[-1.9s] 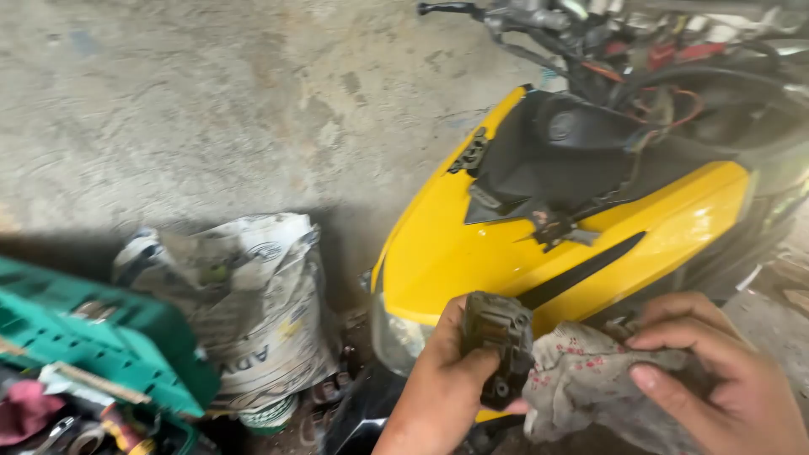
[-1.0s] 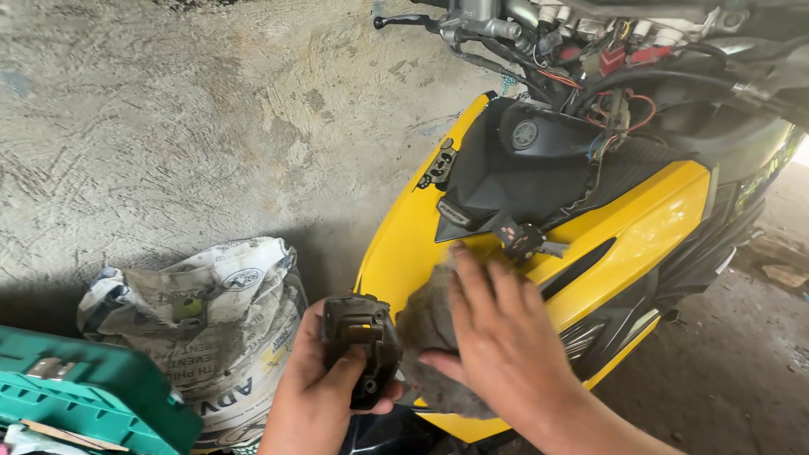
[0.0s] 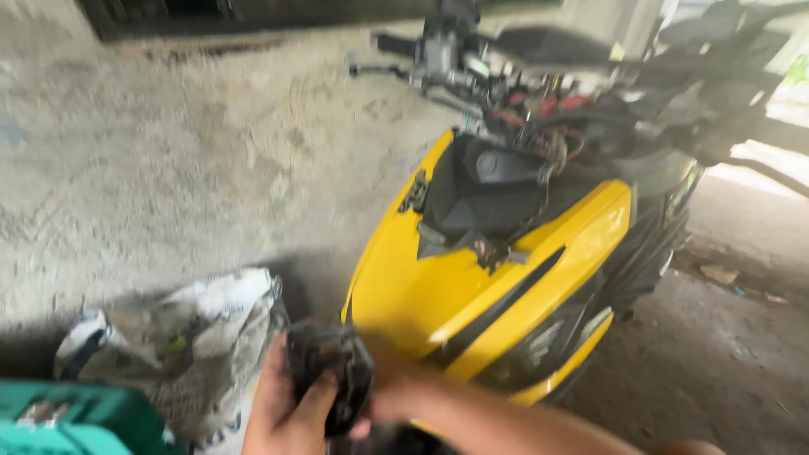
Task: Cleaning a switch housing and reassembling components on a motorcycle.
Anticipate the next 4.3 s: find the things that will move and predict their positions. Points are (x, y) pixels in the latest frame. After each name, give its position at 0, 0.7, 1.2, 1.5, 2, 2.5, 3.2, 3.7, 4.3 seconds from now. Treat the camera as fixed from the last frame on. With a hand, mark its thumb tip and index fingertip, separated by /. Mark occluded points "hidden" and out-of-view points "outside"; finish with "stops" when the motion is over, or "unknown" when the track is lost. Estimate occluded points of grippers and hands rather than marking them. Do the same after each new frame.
black plastic switch housing: (329, 373) (347, 362) (310, 368) (304, 370) (319, 369) (324, 367) (322, 366) (327, 364) (340, 359)
grey rag with red print: (447, 288) (506, 165) (454, 175) (471, 179) (527, 193) (543, 198) (533, 205) (532, 208) (498, 210)
left hand: (328, 373)/(309, 323) (347, 357)/(338, 321) (317, 368)/(307, 336) (306, 374)/(293, 344) (320, 374)/(315, 338) (328, 371)/(320, 334) (323, 370)/(316, 333) (330, 363)/(320, 331) (342, 363)/(329, 329)
right hand: (330, 362)/(323, 351) (474, 163)/(464, 153) (437, 162)/(437, 168) (461, 153)/(457, 137) (529, 184)/(513, 156) (540, 190)/(522, 166) (532, 191)/(517, 176) (532, 194)/(513, 178) (479, 210)/(465, 197)

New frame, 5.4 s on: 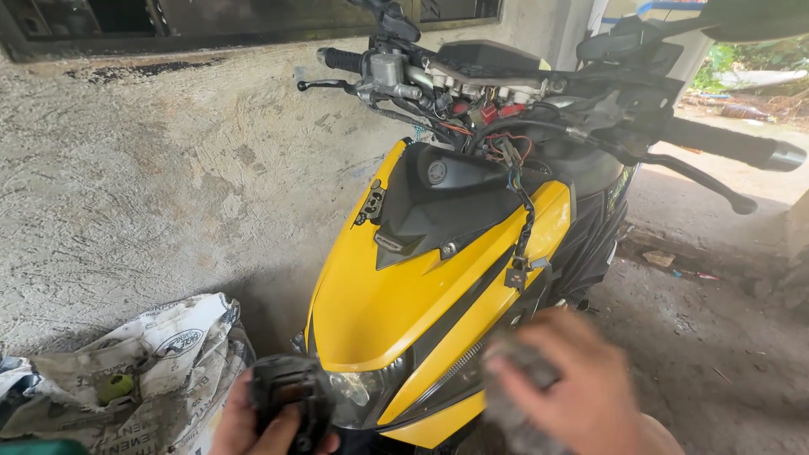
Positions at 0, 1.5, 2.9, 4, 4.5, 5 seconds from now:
black plastic switch housing: (291, 401) (408, 351) (410, 355) (487, 358) (472, 358) (460, 356)
grey rag with red print: (521, 394) (491, 302) (548, 329) (572, 372) (525, 317) (509, 314)
small wired switch contact block: (520, 272) (447, 243) (466, 247) stops
left hand: (293, 401)/(281, 358) (407, 350)/(402, 317) (409, 351)/(404, 321) (488, 356)/(472, 319) (467, 358)/(449, 306) (457, 359)/(434, 306)
right hand: (490, 370)/(508, 341) (453, 270)/(459, 238) (537, 289)/(544, 255) (557, 327)/(548, 311) (501, 269)/(510, 241) (494, 260)/(501, 243)

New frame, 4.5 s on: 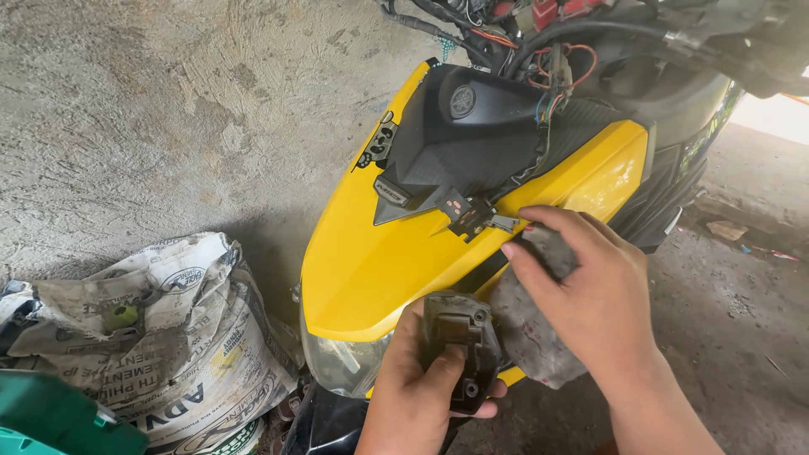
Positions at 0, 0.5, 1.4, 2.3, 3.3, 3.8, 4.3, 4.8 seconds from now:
black plastic switch housing: (460, 349) (446, 344) (481, 345) (501, 358) (486, 349) (483, 344) (484, 352) (471, 351)
grey rag with red print: (533, 313) (513, 305) (616, 385) (612, 340) (530, 382) (529, 379) (514, 381) (557, 386)
left hand: (453, 349)/(444, 282) (439, 350)/(425, 280) (449, 332)/(466, 294) (460, 328)/(492, 321) (494, 363)/(483, 312) (481, 351)/(474, 309) (487, 364)/(477, 309) (463, 365)/(464, 314)
right hand: (512, 247)/(530, 211) (504, 233)/(518, 212) (622, 328)/(627, 297) (667, 309)/(689, 282) (527, 326)/(548, 319) (545, 318)/(570, 318) (505, 338)/(524, 324) (587, 314)/(616, 312)

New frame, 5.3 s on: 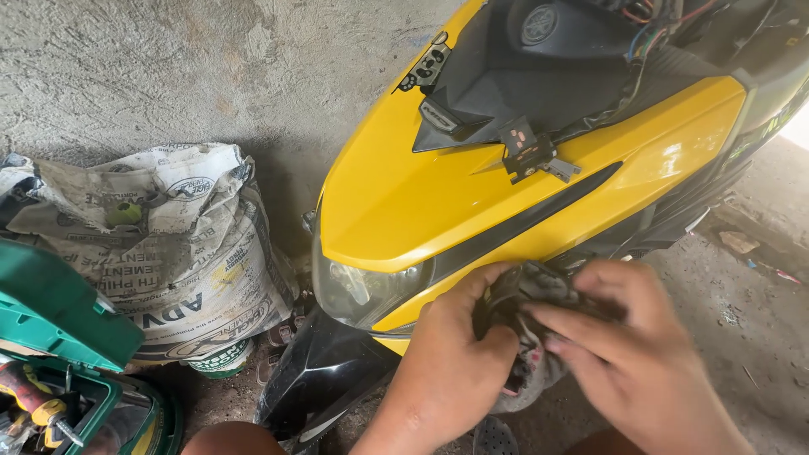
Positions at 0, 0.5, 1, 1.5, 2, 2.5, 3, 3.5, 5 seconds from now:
black plastic switch housing: (503, 326) (514, 323) (539, 334) (507, 330) (488, 313) (499, 302) (470, 282) (475, 312) (496, 352)
grey rag with red print: (537, 331) (621, 393) (622, 347) (555, 421) (536, 360) (564, 372) (545, 376) (556, 374) (555, 314)
left hand: (501, 328)/(518, 277) (496, 334)/(517, 289) (521, 345)/(548, 299) (487, 340)/(499, 301) (473, 324)/(492, 274) (550, 352)/(495, 235) (482, 283)/(469, 244) (511, 386)/(479, 287) (522, 414)/(486, 342)
right hand: (562, 343)/(546, 313) (675, 305)/(632, 301) (631, 345)/(632, 330) (573, 357)/(583, 338) (518, 353)/(509, 307) (537, 299)/(536, 258) (533, 299)/(521, 266) (542, 313)/(529, 285) (567, 377)/(525, 329)

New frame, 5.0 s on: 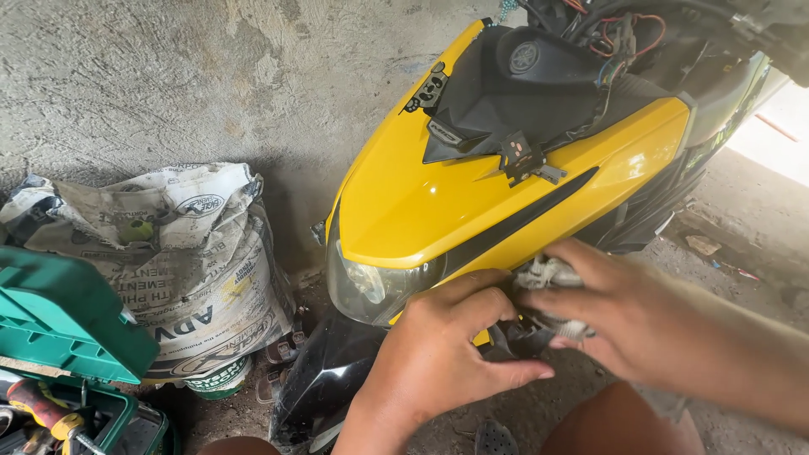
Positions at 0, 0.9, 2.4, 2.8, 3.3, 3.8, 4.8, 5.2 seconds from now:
black plastic switch housing: (516, 326) (505, 321) (516, 294) (530, 318) (507, 322) (487, 296) (482, 321) (484, 318)
grey rag with red print: (559, 297) (550, 291) (621, 345) (615, 330) (583, 316) (588, 288) (506, 290) (509, 295)
left hand: (543, 375)/(506, 318) (529, 366)/(497, 313) (539, 370)/(505, 274) (516, 316)/(505, 262) (506, 325)/(512, 290) (484, 297)/(484, 260) (483, 316)/(487, 287) (477, 317)/(485, 290)
right hand: (573, 351)/(533, 312) (559, 339)/(523, 303) (576, 310)/(566, 255) (584, 304)/(552, 262) (543, 301)/(517, 259) (565, 273)/(562, 245) (537, 319)/(516, 300) (548, 309)/(494, 287)

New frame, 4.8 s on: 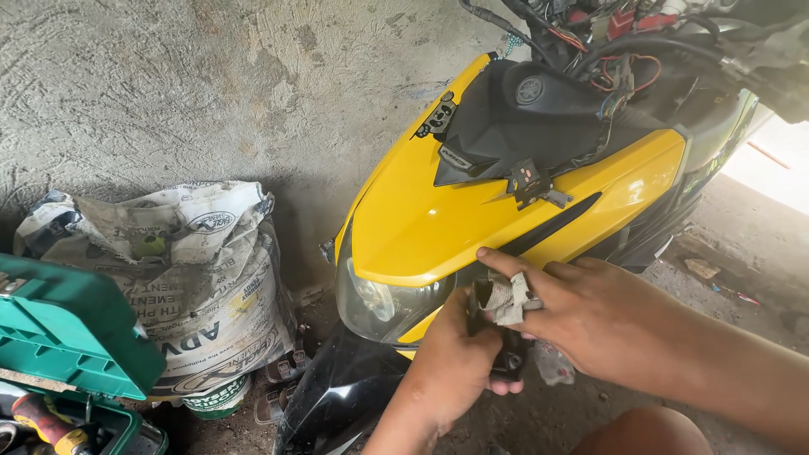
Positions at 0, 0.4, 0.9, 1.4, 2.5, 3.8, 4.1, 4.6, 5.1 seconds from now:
black plastic switch housing: (496, 339) (498, 336) (503, 320) (493, 307) (502, 265) (495, 240) (501, 239) (503, 253) (497, 261)
grey rag with red print: (518, 310) (521, 315) (568, 311) (553, 348) (559, 292) (550, 270) (547, 274) (532, 300) (530, 301)
left hand: (497, 334)/(500, 307) (492, 335)/(499, 309) (499, 325)/(501, 297) (491, 305)/(488, 284) (503, 262)/(498, 235) (495, 241)/(496, 209) (502, 241)/(501, 216) (503, 250)/(496, 213) (496, 257)/(487, 218)
right hand: (549, 338)/(528, 320) (559, 329)/(507, 307) (588, 328)/(548, 321) (548, 336)/(528, 295) (547, 269)/(545, 239) (552, 240)/(557, 227) (546, 243)/(545, 216) (538, 281)/(529, 254) (532, 286)/(526, 255)

